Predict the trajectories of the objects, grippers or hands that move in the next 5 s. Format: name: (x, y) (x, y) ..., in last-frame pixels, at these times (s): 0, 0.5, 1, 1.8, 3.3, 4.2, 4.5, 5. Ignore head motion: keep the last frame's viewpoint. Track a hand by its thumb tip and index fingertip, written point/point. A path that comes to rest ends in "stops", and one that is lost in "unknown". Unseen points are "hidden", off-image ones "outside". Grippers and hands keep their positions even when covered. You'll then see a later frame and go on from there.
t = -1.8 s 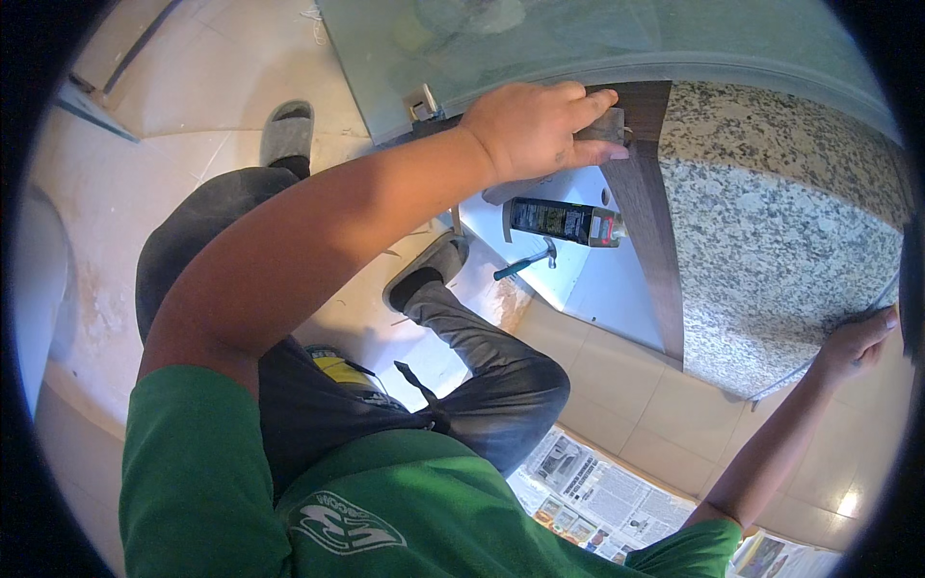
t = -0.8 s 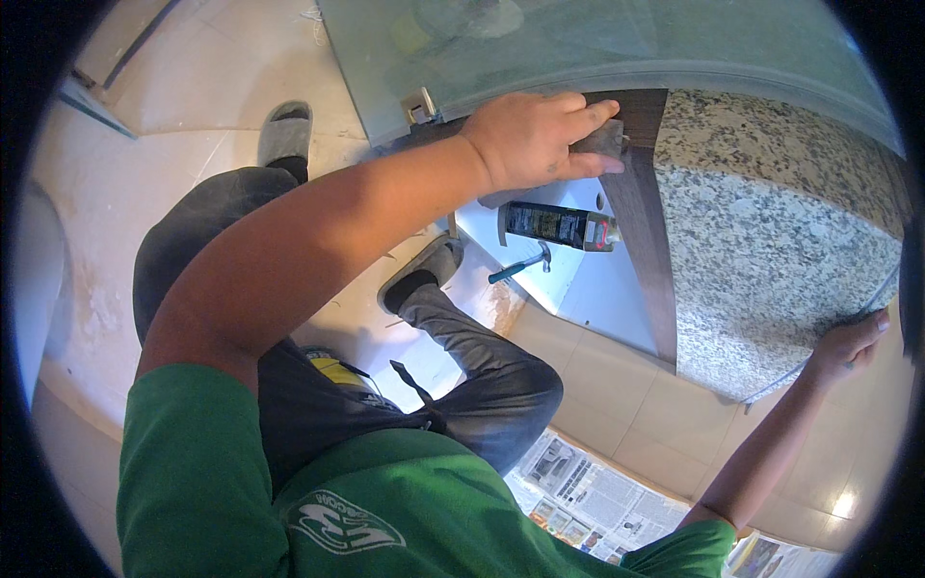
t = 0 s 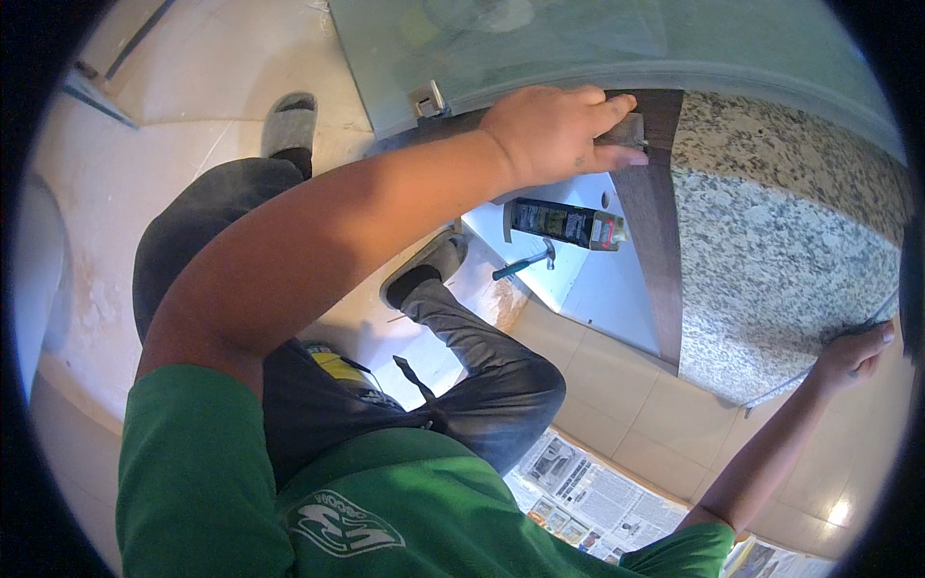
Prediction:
flat metal scraper blade: (617, 131) (606, 165) (580, 175) (583, 185) (609, 174) (611, 147) (621, 149) (613, 157)
left hand: (627, 166)/(626, 103) (598, 188)/(637, 129) (549, 183)/(624, 141) (558, 200)/(622, 135) (590, 184)/(644, 145) (601, 172)/(621, 111) (612, 175)/(635, 115) (585, 180)/(631, 118)

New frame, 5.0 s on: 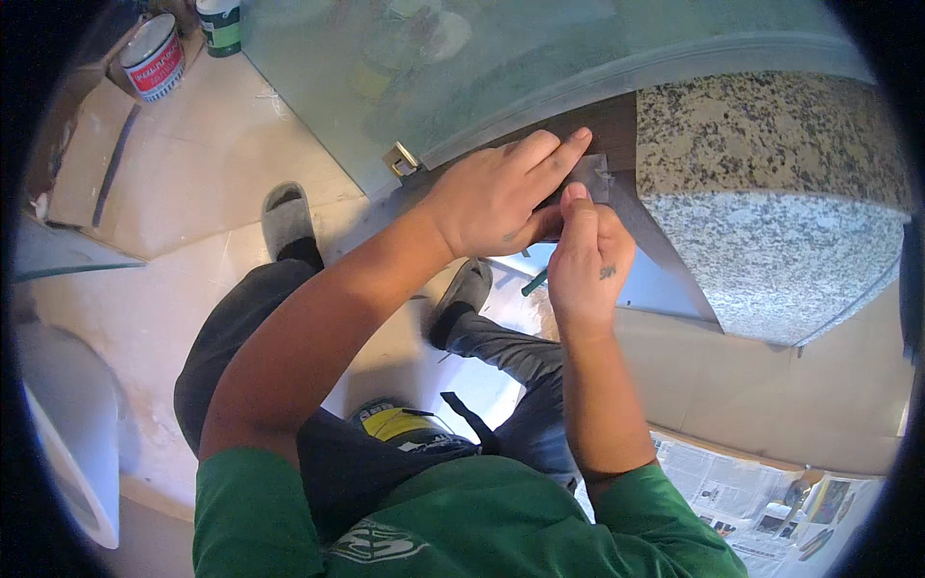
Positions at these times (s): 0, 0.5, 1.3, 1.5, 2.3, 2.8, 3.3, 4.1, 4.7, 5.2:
flat metal scraper blade: (584, 178) (588, 176) (592, 168) (593, 166) (590, 170) (591, 171) (593, 167) (607, 161) (596, 167) (595, 168)
left hand: (565, 207)/(589, 130) (567, 219)/(597, 134) (569, 209)/(597, 130) (570, 208)/(597, 128) (572, 213)/(593, 132) (565, 216)/(597, 133) (570, 215)/(598, 130) (574, 204)/(613, 124) (566, 212)/(600, 130) (572, 212)/(600, 133)
right hand: (575, 189)/(555, 229) (585, 182)/(562, 234) (587, 182)/(560, 201) (589, 177)/(561, 198) (585, 179)/(557, 214) (591, 182)/(564, 206) (589, 178)/(563, 212) (612, 175)/(581, 200) (595, 180)/(569, 207) (599, 179)/(570, 207)

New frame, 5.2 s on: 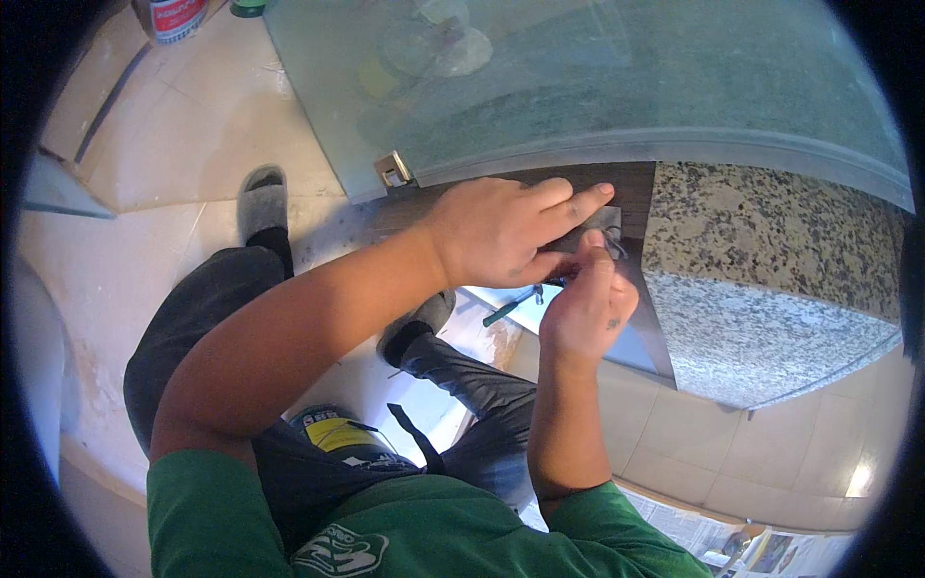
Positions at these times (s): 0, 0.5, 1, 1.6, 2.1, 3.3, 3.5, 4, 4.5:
left hand: (561, 262)/(606, 191) (572, 264)/(616, 191) (560, 261)/(599, 189) (571, 261)/(608, 191) (577, 260)/(613, 193) (566, 262)/(615, 183) (575, 259)/(626, 182) (573, 261)/(617, 183) (425, 301)/(433, 250)
right hand: (595, 236)/(561, 257) (605, 238)/(568, 256) (594, 232)/(556, 252) (606, 232)/(565, 254) (609, 231)/(567, 253) (613, 243)/(577, 262) (623, 240)/(585, 258) (618, 241)/(579, 261) (496, 309)/(488, 325)

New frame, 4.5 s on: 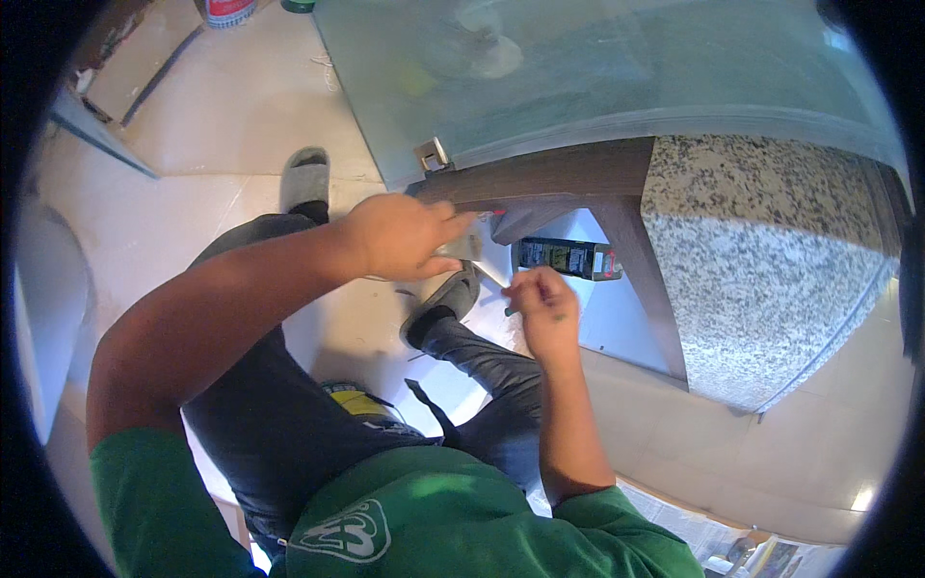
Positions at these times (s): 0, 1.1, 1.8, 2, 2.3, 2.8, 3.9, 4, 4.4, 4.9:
flat metal scraper blade: hidden (473, 365) (469, 366) (478, 372) (474, 387) (486, 375) (494, 376) (493, 376) (495, 374) (518, 378)
left hand: (458, 264)/(467, 222) (571, 213)/(568, 154) (508, 227)/(501, 196) (499, 342)/(486, 322) (493, 369)/(489, 360) (458, 313)/(457, 290) (598, 179)/(595, 170) (598, 175)/(594, 167) (557, 187)/(551, 183) (569, 194)/(562, 161)
right hand: (521, 279)/(513, 293) (464, 375)/(458, 355) (461, 370)/(450, 361) (472, 375)/(459, 370) (469, 382)/(456, 377) (491, 363)/(473, 363) (488, 373)/(478, 373) (488, 374)/(477, 373) (490, 373)/(478, 372) (516, 373)/(502, 372)

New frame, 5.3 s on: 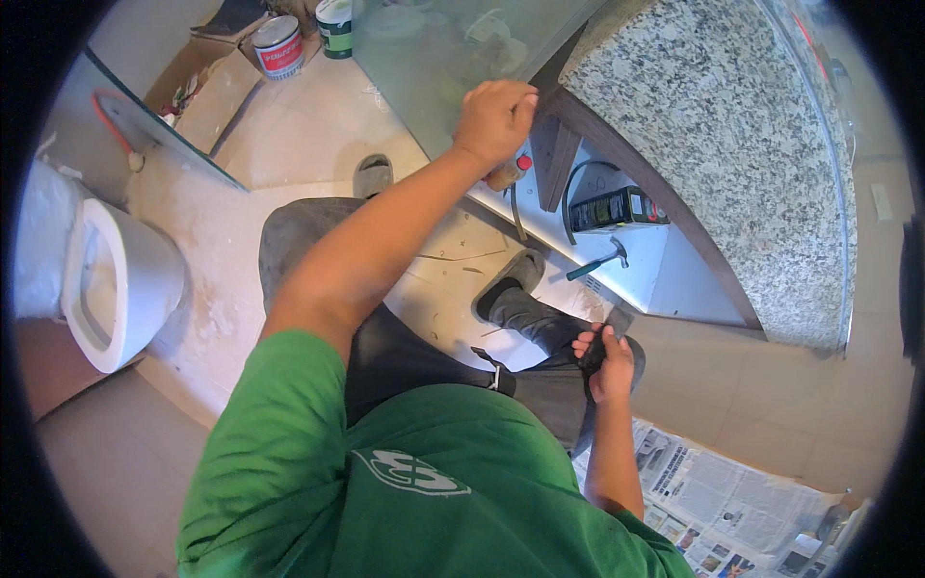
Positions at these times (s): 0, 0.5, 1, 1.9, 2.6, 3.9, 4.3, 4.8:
flat metal scraper blade: (606, 340) (607, 343) (604, 341) (603, 339) (586, 334) (522, 107) (548, 108) (565, 109)
left hand: (541, 111)/(532, 97) (560, 130)/(564, 127) (540, 121)/(536, 97) (530, 135)/(530, 102) (499, 123)/(501, 136) (536, 124)/(519, 91) (556, 126)/(548, 86) (575, 131)/(562, 85)
right hand: (609, 328)/(596, 328) (613, 334)/(599, 330) (609, 331)/(597, 328) (607, 331)/(595, 329) (605, 317)/(580, 315) (861, 148)/(860, 115) unknown

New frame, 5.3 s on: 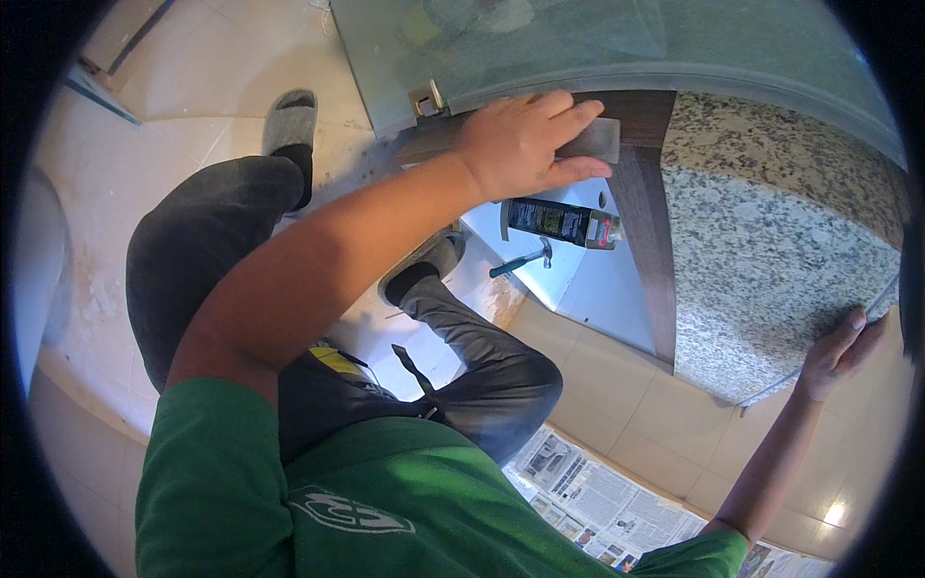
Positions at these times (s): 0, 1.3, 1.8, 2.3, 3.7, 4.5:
flat metal scraper blade: (590, 140) (590, 111) (606, 125) (610, 107) (641, 107) (638, 103)
left hand: (597, 179)/(599, 109) (600, 124)/(588, 111) (613, 148)/(604, 131) (629, 147)/(603, 135) (654, 157)/(618, 139) (654, 151)/(613, 138)

